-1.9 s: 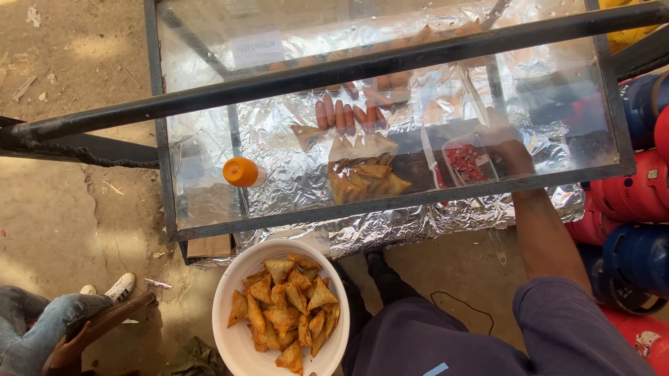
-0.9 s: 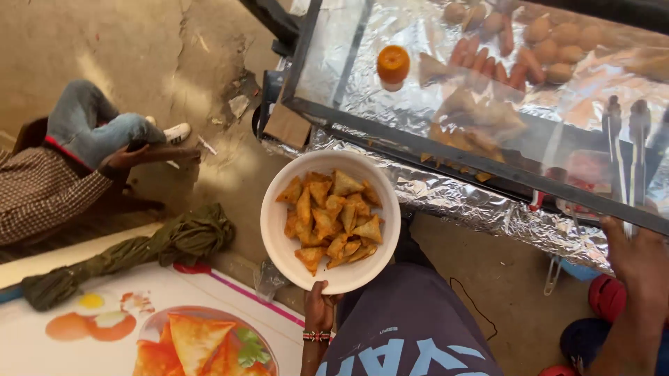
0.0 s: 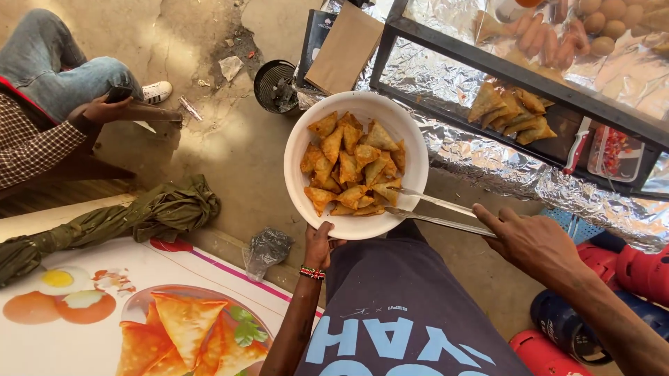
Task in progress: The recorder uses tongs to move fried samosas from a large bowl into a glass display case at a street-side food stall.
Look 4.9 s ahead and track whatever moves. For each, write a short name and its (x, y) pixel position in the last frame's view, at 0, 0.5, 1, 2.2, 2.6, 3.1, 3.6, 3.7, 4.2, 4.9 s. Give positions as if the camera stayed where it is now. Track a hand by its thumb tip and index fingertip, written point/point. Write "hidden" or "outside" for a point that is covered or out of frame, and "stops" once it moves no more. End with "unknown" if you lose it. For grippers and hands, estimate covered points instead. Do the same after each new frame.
white plastic bowl: (355, 165) (346, 170) (339, 169) (349, 171) (346, 171) (337, 168) (348, 174) (353, 176) (407, 167) (409, 150)
metal tongs: (439, 212) (415, 210) (417, 200) (433, 195) (443, 188) (474, 123) (458, 90) (460, 105) (505, 163) (500, 161)
fried samosa: (386, 192) (382, 193) (383, 182) (390, 173) (395, 171) (425, 96) (426, 25) stops
left hand: (330, 223)/(330, 214) (325, 226)/(322, 215) (318, 227)/(317, 217) (329, 230)/(326, 220) (329, 230)/(327, 222) (327, 227)/(325, 218) (332, 232)/(330, 224) (334, 232)/(333, 226) (351, 205)/(354, 200) (352, 180)/(342, 167)
right hand: (488, 242)/(479, 205) (464, 231)/(446, 200) (471, 231)/(452, 195) (482, 213)/(471, 190) (501, 206)/(488, 183) (522, 159)/(522, 135) (477, 118)/(486, 95) (471, 143)/(482, 127) (479, 189)/(478, 195) (506, 208)/(531, 200)

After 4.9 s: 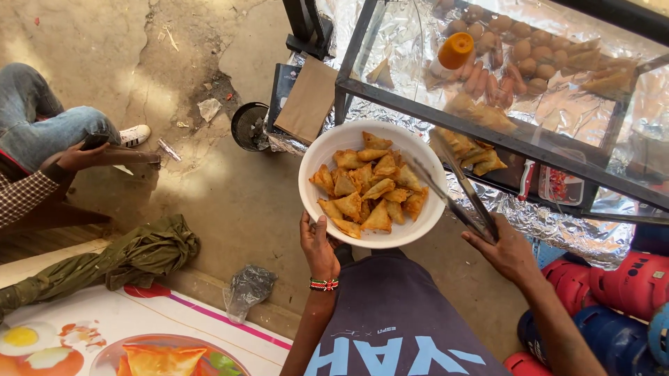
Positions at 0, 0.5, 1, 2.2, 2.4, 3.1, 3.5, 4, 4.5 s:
metal tongs: (456, 191) (454, 180) (447, 178) (440, 166) (439, 164) (441, 147) (428, 105) (420, 158) (423, 158)
fried samosa: (375, 141) (375, 141) (375, 141) (375, 141) (375, 141) (389, 125) (378, 114) (364, 100) (364, 100)
fried samosa: hidden hidden hidden hidden hidden (372, 144) (372, 144) (370, 145) (389, 143)
right hand: (465, 235)/(488, 225) (487, 202)/(493, 175) (491, 197)/(488, 170) (449, 142)/(459, 129) (472, 186)/(472, 157) (473, 176)/(473, 152) (448, 148)/(456, 130) (462, 183)/(460, 153) (382, 161)/(389, 142)

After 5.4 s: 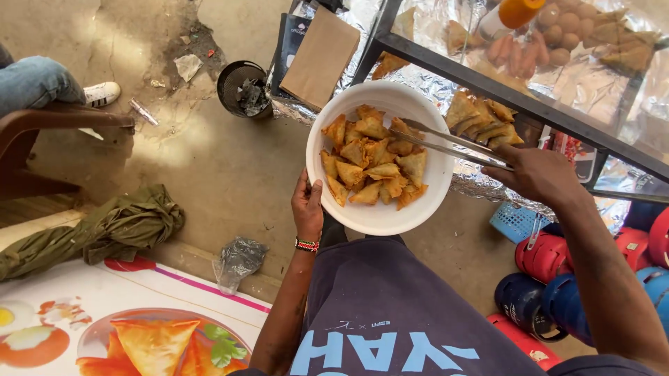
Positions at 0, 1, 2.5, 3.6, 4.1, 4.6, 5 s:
metal tongs: (452, 143) (465, 129) (458, 132) (463, 90) (467, 200) (480, 163) (473, 110)
fried samosa: (406, 131) (433, 15) hidden hidden hidden hidden hidden
fried samosa: hidden hidden hidden (400, 181) (400, 181) (423, 130) hidden
left hand: (319, 182)/(311, 166) (326, 203)/(319, 194) (324, 194)/(315, 183) stops
right hand: (484, 172)/(497, 159) (506, 161)/(505, 166) (495, 172)/(492, 178) (488, 116)/(473, 130) (515, 226)/(509, 194) (523, 185)/(525, 191) (491, 127)/(487, 145)

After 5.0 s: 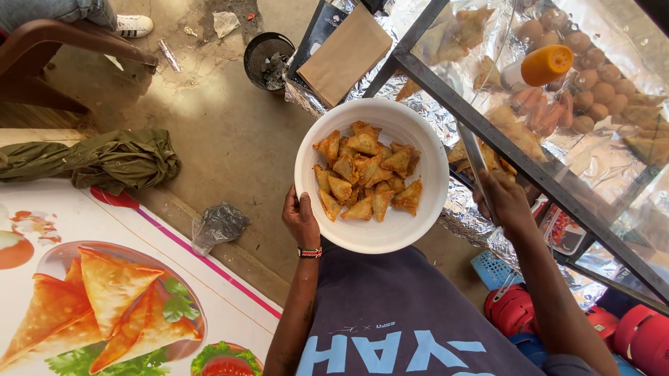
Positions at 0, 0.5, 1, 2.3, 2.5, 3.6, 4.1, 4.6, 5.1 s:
metal tongs: (473, 155) (456, 196) (435, 201) (429, 179) (422, 176) (396, 166) (459, 164) (456, 156) (445, 179)
fried samosa: hidden hidden hidden hidden hidden (374, 125) (408, 123) hidden hidden
left hand: (303, 194)/(298, 182) (305, 189)/(301, 174) (300, 175)/(297, 161) (292, 176)/(288, 165) (290, 171)/(287, 159) (296, 168)/(293, 156) (292, 173)/(290, 163) stops
right hand: (485, 177)/(477, 192) (492, 232)/(501, 197) (493, 222)/(489, 204) (455, 223)/(456, 215) (454, 212)/(455, 226) (431, 202)/(423, 208) (476, 182)/(456, 190) (479, 193)/(475, 208) (471, 211)/(477, 199)

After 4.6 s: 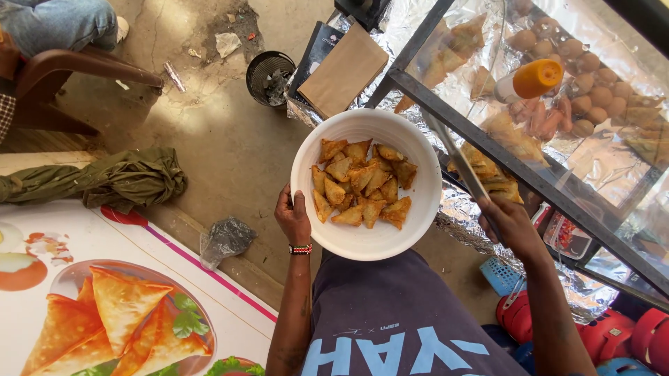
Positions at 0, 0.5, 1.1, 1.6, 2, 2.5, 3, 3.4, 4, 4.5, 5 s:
metal tongs: (458, 162) (448, 185) (469, 97) (490, 165) (471, 137) (457, 186) (428, 210) (428, 235) (430, 214) (466, 194) (475, 104)
right hand: (484, 198)/(481, 213) (476, 217)/(482, 204) (483, 140)/(469, 146) (493, 198)/(477, 204) (469, 151)/(455, 156) (477, 226)/(467, 233) (463, 247)/(465, 261) (441, 272)/(453, 270) (442, 251)/(452, 252) (479, 214)/(456, 217) (483, 158)/(467, 165)

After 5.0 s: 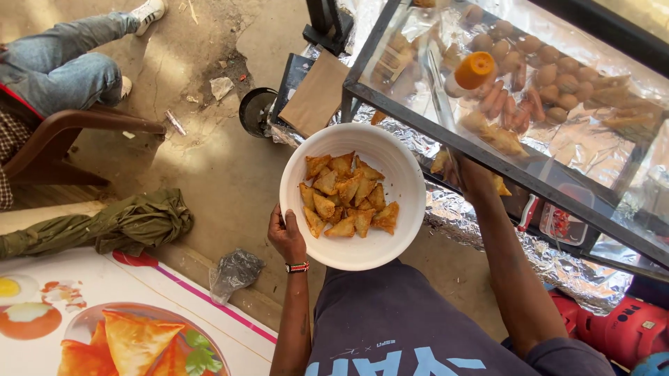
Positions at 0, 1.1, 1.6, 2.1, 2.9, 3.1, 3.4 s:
metal tongs: (441, 102) (422, 236) (409, 225) (402, 222) (447, 101) (449, 94) (433, 219)
left hand: (287, 209)/(283, 198) (303, 193)/(299, 183) (298, 193)/(295, 184) (294, 196)/(292, 190) (288, 210)/(286, 205) stops
right hand: (457, 152)/(445, 160) (447, 270)/(430, 277) (435, 260)/(439, 274) (433, 259)/(433, 272) (461, 144)/(452, 152) (463, 141)/(455, 151) (465, 260)/(459, 268)

